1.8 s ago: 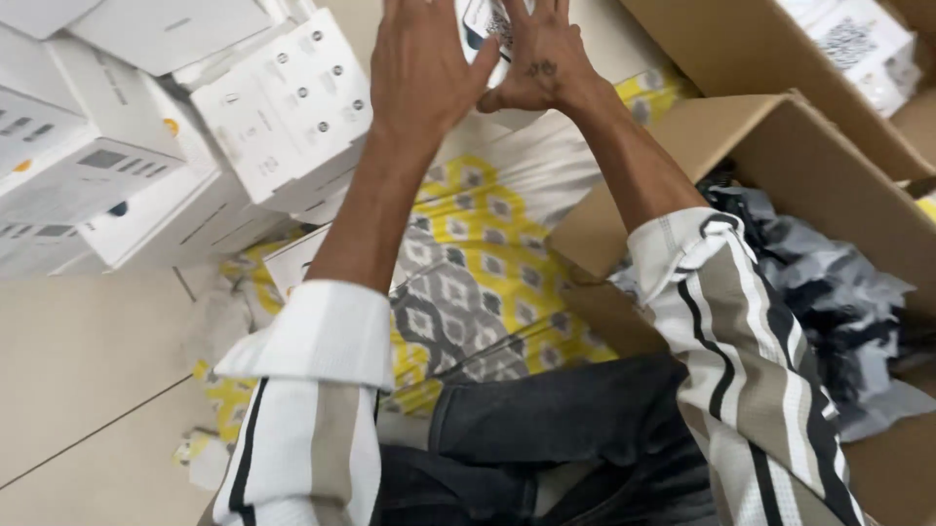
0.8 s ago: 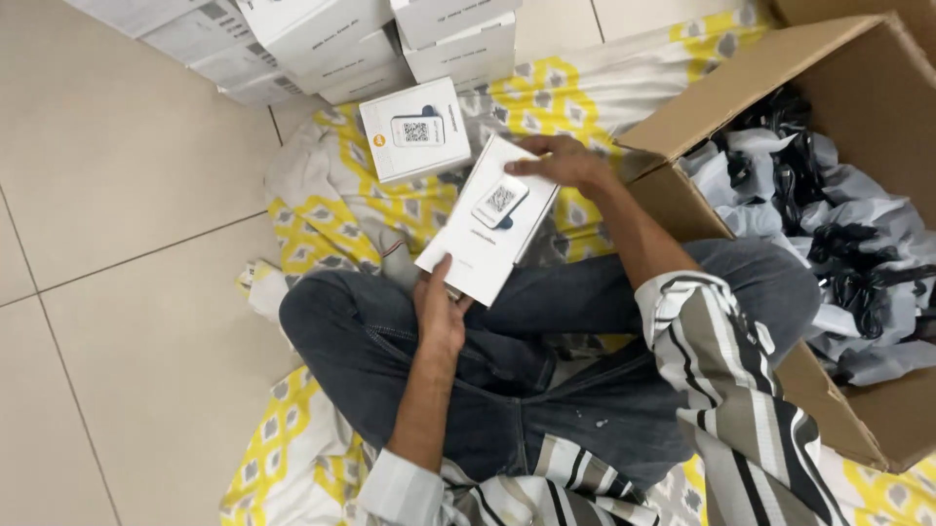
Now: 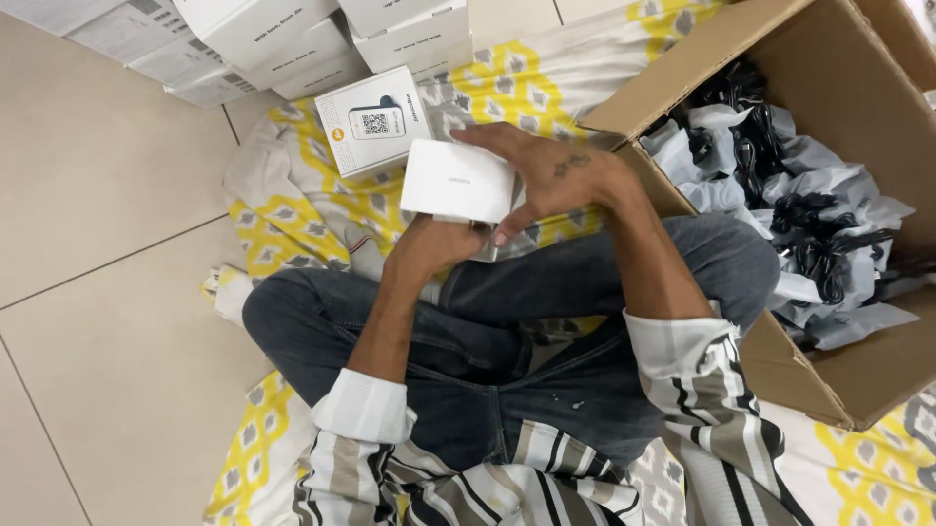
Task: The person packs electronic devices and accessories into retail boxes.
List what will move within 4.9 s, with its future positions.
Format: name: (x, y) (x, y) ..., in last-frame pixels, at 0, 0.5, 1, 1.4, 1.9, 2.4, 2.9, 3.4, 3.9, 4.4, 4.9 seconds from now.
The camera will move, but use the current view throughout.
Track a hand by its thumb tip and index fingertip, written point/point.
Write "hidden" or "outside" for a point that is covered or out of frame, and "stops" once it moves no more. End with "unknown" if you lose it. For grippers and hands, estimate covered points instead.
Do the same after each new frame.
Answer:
white retail box with QR picture: (459, 193) (474, 167) (470, 170) (465, 170) (464, 171) (462, 171) (480, 164) (480, 164) (480, 164) (468, 186) (475, 186)
plastic-wrapped power adapter: hidden hidden (462, 198) (445, 199) (550, 156) (744, 185) (538, 161) (568, 147) (871, 222) hidden hidden
coiled black USB cable: hidden hidden (469, 197) (469, 197) (469, 197) (469, 197) (498, 199) (524, 168) hidden hidden hidden
white cardboard insert: hidden (478, 191) (471, 210) (452, 224) (452, 212) (455, 209) (486, 215) (486, 215) (486, 215) (462, 224) (471, 202)
left hand: (488, 233)/(492, 208) (460, 219)/(469, 163) (455, 232)/(455, 204) (442, 256)/(447, 239) (441, 254)/(446, 237) (440, 252)/(446, 236) (477, 200)/(478, 204) (529, 192)/(505, 181) (726, 180)/(739, 159) (434, 250)/(437, 203) (454, 198)/(429, 166)
right hand: (503, 249)/(455, 132) (529, 95)/(590, 32) (510, 126)/(524, 79) (458, 212)/(464, 200) (535, 185)/(546, 141) (723, 198)/(747, 166) (524, 175)/(540, 155) (550, 157)/(567, 133) (842, 222)/(870, 201) (489, 260)/(486, 233) (509, 185)/(521, 164)

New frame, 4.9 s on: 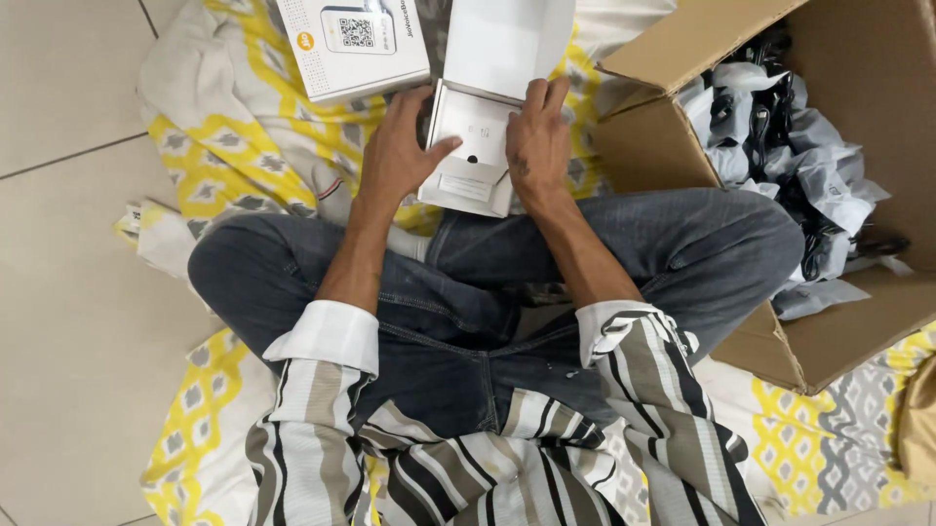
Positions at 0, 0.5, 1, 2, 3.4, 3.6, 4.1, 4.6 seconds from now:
white retail box with QR picture: (480, 114) (472, 118) (487, 125) (477, 157) (58, 198) outside hidden hidden
left hand: (457, 128)/(426, 86) (440, 163)/(412, 84) (470, 34)/(464, 21) (400, 193)/(419, 167) (79, 273)/(103, 254) outside (215, 112)/(188, 72) (439, 30)/outside
right hand: (517, 114)/(535, 90) (480, 172)/(524, 118) (549, 69)/(550, 42) (549, 171)/(522, 106) outside outside (331, 167)/(322, 137) outside

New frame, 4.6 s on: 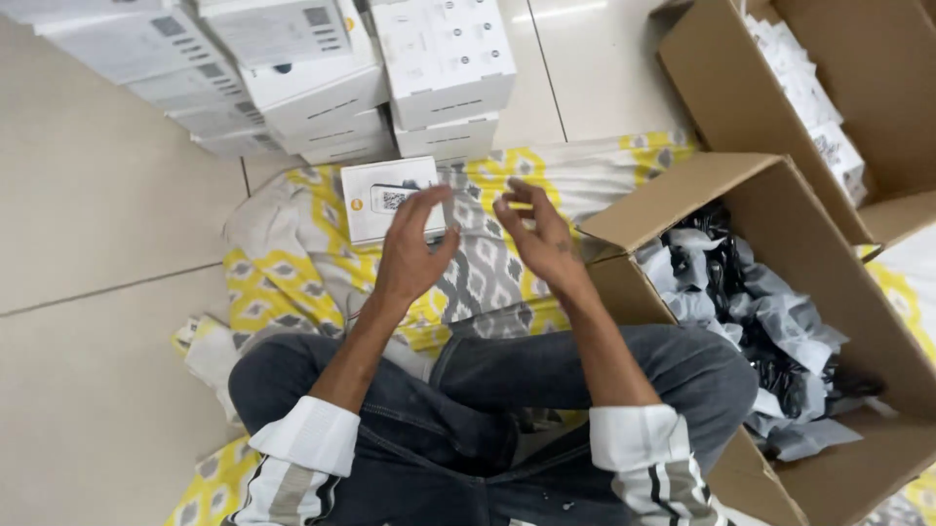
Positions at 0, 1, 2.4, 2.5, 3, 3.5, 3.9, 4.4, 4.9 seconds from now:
white retail box with QR picture: (446, 61) (437, 171) (502, 272) (511, 275) (516, 258) (512, 268) (497, 267) (489, 269) (487, 273)
white cardboard insert: hidden hidden hidden hidden hidden (502, 283) (502, 283) (480, 289) (475, 292)
left hand: (455, 230)/(449, 191) (338, 220)/(358, 206) (462, 323)/(468, 315) (464, 321)/(473, 308) (524, 316)/(513, 287) (513, 337)/(495, 293) (504, 349)/(488, 328) (481, 354)/(475, 343) (479, 353)/(467, 329)
right hand: (500, 203)/(512, 182) (487, 214)/(489, 148) (488, 346)/(480, 285) (488, 362)/(481, 290) (516, 312)/(496, 284) (560, 214)/(558, 191) (502, 289)/(502, 265) (489, 332)/(481, 267) (487, 307)/(484, 277)

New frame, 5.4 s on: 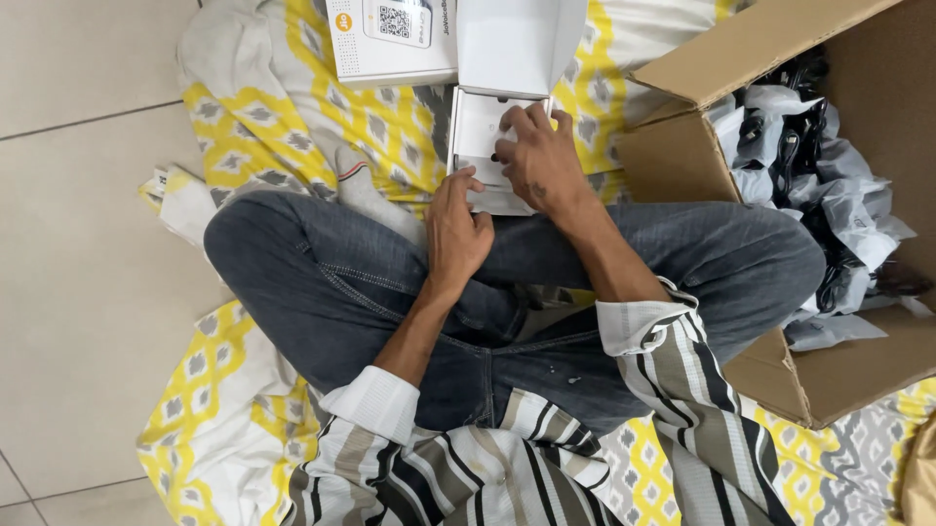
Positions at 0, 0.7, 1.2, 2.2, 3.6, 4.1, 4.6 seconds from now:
white retail box with QR picture: (502, 120) (507, 120) (512, 118) (522, 145) (504, 118) stops
white cardboard insert: (490, 134) (497, 132) (499, 139) (540, 95) (470, 138) (483, 135) (486, 139)
left hand: (477, 211)/(476, 178) (480, 212)/(479, 183) (472, 201)/(473, 178) (479, 140)/(467, 119) (447, 147)/(458, 94) (465, 193)/(468, 109) (452, 177)/(463, 114)
right hand: (511, 174)/(504, 158) (503, 165)/(508, 165) (517, 145)/(522, 137) (552, 127)/(561, 117) (524, 199)/(500, 108) (520, 200)/(497, 108) (508, 196)/(490, 113)

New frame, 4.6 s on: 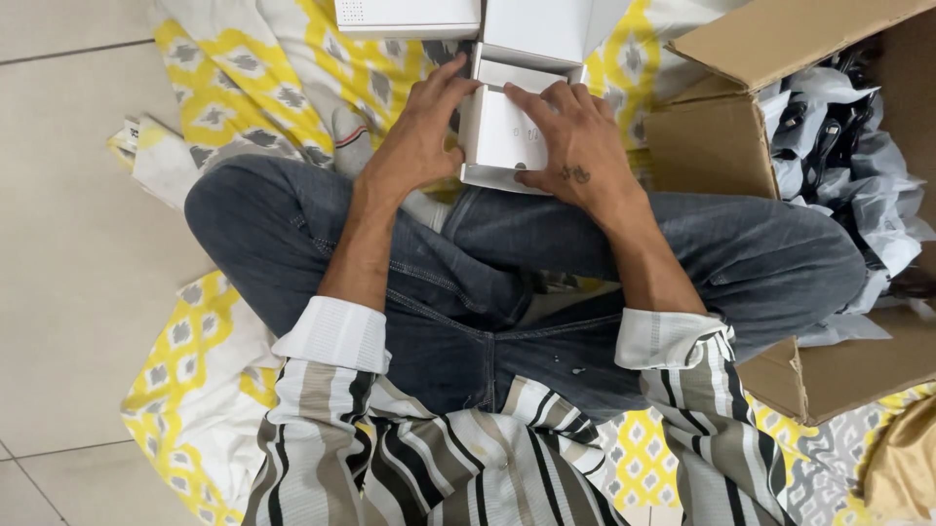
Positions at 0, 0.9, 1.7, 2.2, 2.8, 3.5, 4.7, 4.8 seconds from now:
white retail box with QR picture: (526, 99) (528, 103) (535, 81) (529, 61) (513, 68) (538, 57) (556, 60) (556, 65)
white cardboard insert: (512, 131) (511, 132) (521, 141) (525, 117) (512, 105) (518, 100) (541, 105) (541, 105)
left hand: (460, 155)/(477, 84) (469, 105)/(484, 86) (499, 122)/(487, 85) (505, 107)/(488, 68) (491, 108)/(468, 61) (494, 92)/(471, 54) (519, 34)/outside (515, 54)/outside
right hand: (522, 182)/(511, 88) (518, 181)/(515, 90) (557, 199)/(556, 103) (555, 167)/(557, 74) (554, 118)/(559, 75) (554, 123)/(545, 86) outside (676, 6)/(638, 18)

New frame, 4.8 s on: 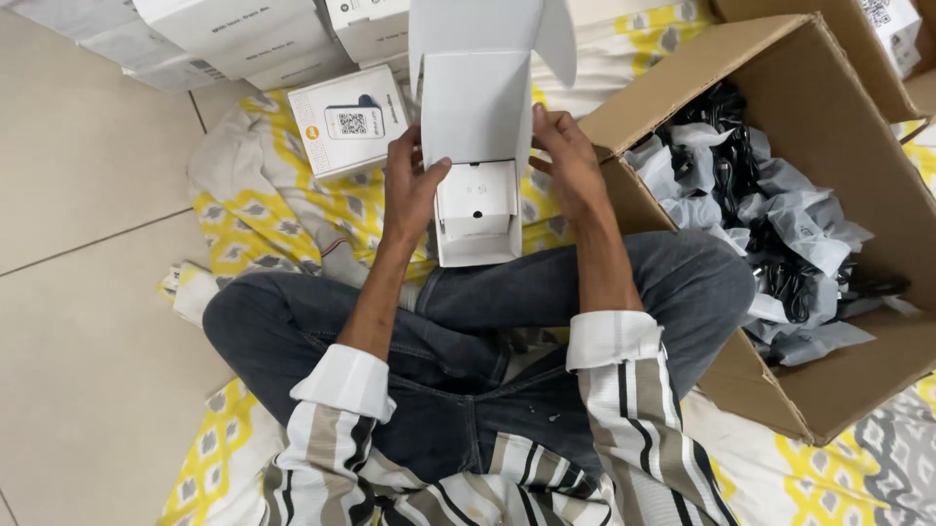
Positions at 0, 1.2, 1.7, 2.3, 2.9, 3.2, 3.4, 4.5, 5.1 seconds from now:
white retail box with QR picture: (477, 164) (489, 200) (488, 203) (485, 194) (459, 207) (461, 213) (454, 210) (471, 197) (479, 207)
left hand: (446, 163)/(417, 126) (451, 217)/(425, 170) (450, 217)/(427, 181) (444, 206)/(424, 176) (436, 246)/(427, 219) (371, 200)/(388, 188) (388, 194)/(407, 196) (441, 199)/(432, 172) (439, 204)/(437, 184)
right hand: (539, 110)/(528, 122) (530, 208)/(527, 175) (533, 225)/(540, 222) (530, 222)/(535, 220) (557, 222)/(556, 198) (550, 164)/(550, 142) (506, 176)/(512, 172) (516, 143)/(509, 140) (535, 168)/(538, 175)

